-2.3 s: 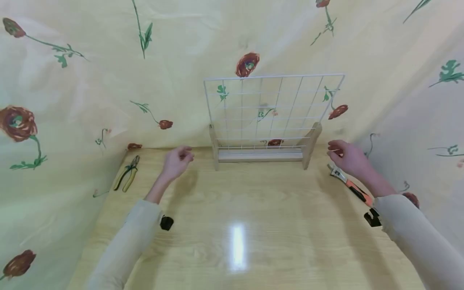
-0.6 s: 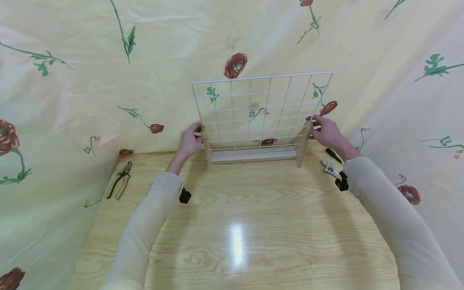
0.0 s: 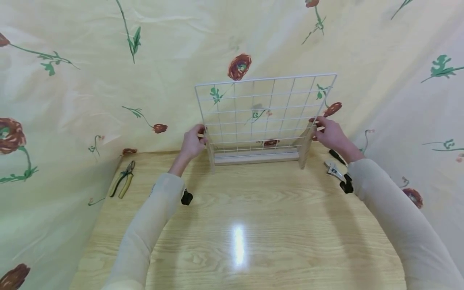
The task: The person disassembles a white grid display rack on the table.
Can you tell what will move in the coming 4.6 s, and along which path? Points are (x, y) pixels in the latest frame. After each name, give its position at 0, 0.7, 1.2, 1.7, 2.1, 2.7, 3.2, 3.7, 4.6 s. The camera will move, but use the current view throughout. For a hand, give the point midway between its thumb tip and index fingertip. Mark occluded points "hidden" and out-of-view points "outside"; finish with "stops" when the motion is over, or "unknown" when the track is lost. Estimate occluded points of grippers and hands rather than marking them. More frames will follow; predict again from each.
white wire grid panel: (261, 119) (261, 121) (261, 124) (260, 126) (260, 128) (260, 130) (259, 131) (258, 134) (256, 139)
wooden rack stand: (257, 157) (257, 160) (257, 161) (257, 163) (256, 164) (256, 166) (256, 168) (255, 170) (255, 175)
left hand: (215, 134) (213, 138) (213, 141) (212, 145) (212, 147) (211, 150) (210, 153) (209, 157) (207, 163)
right hand: (319, 127) (320, 129) (320, 131) (320, 133) (319, 133) (319, 135) (318, 135) (317, 137) (317, 140)

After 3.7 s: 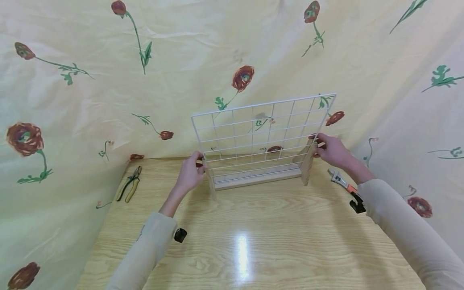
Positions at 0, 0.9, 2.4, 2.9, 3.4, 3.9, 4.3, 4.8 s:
white wire grid panel: (261, 141) (259, 146) (254, 152) (251, 155) (249, 156) (246, 158) (243, 159) (240, 161)
wooden rack stand: (258, 176) (257, 180) (254, 187) (252, 188) (250, 190) (248, 192) (246, 193) (243, 195)
left hand: (213, 163) (211, 169) (206, 177) (202, 180) (200, 182) (198, 185) (195, 187) (192, 189)
right hand: (320, 144) (320, 147) (316, 153) (313, 154) (311, 154) (309, 156) (307, 156) (304, 158)

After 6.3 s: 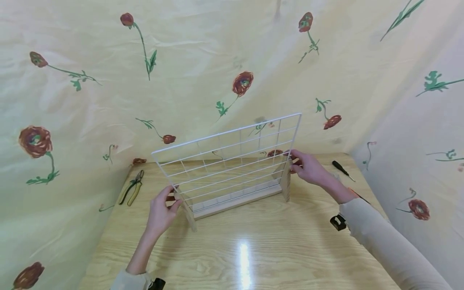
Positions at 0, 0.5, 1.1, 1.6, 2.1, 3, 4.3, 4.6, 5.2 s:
white wire grid panel: (233, 167) (230, 167) (227, 169) (227, 169) (227, 169) (227, 168) (224, 157) (224, 153) (221, 143)
right hand: (296, 161) (293, 161) (290, 161) (294, 152) (246, 171) (233, 166) (231, 152) (232, 147) (230, 136)

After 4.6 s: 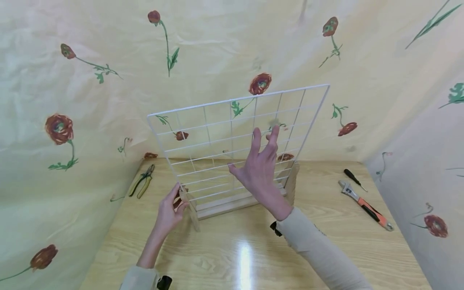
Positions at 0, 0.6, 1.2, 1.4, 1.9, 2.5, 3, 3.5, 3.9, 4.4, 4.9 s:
white wire grid panel: (240, 152) (238, 142) (236, 134) (237, 132) (242, 125) (278, 136) (304, 150) (321, 157) (328, 159) (331, 160) (331, 163)
right hand: (248, 147) (248, 135) (247, 129) (248, 126) (256, 121) (289, 133) (315, 145) (328, 152) (337, 155) (339, 157) (338, 160)

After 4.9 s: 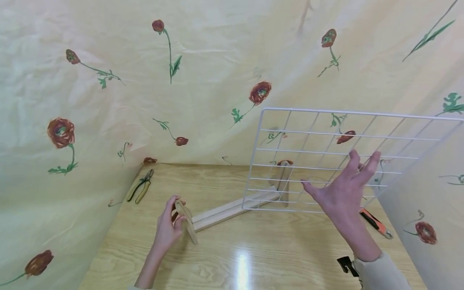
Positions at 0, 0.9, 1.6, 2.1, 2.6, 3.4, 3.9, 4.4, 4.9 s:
white wire grid panel: (328, 170) (324, 170) (323, 172) (324, 171) (324, 172) (321, 172) stops
wooden rack stand: (237, 208) (235, 208) (235, 208) (236, 208) (235, 208) (230, 206) (227, 205) (224, 205) (218, 203)
left hand: (192, 207) (189, 211) (189, 211) (189, 210) (189, 211) (187, 214) (185, 219) (185, 221) (183, 226)
right hand: (335, 167) (333, 168) (332, 169) (332, 169) (332, 170) (329, 170) stops

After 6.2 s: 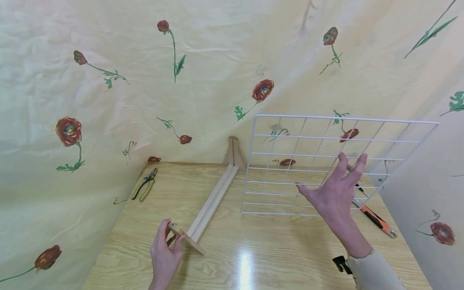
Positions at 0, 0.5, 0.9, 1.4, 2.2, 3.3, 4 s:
white wire grid panel: (319, 172) (318, 172) (319, 172) (318, 174) (315, 176) (312, 179) (301, 194)
left hand: (187, 226) (189, 228) (193, 230) (199, 232) (203, 232) (208, 232) (209, 231)
right hand: (328, 170) (327, 171) (328, 172) (328, 173) (325, 176) (322, 179) (309, 185)

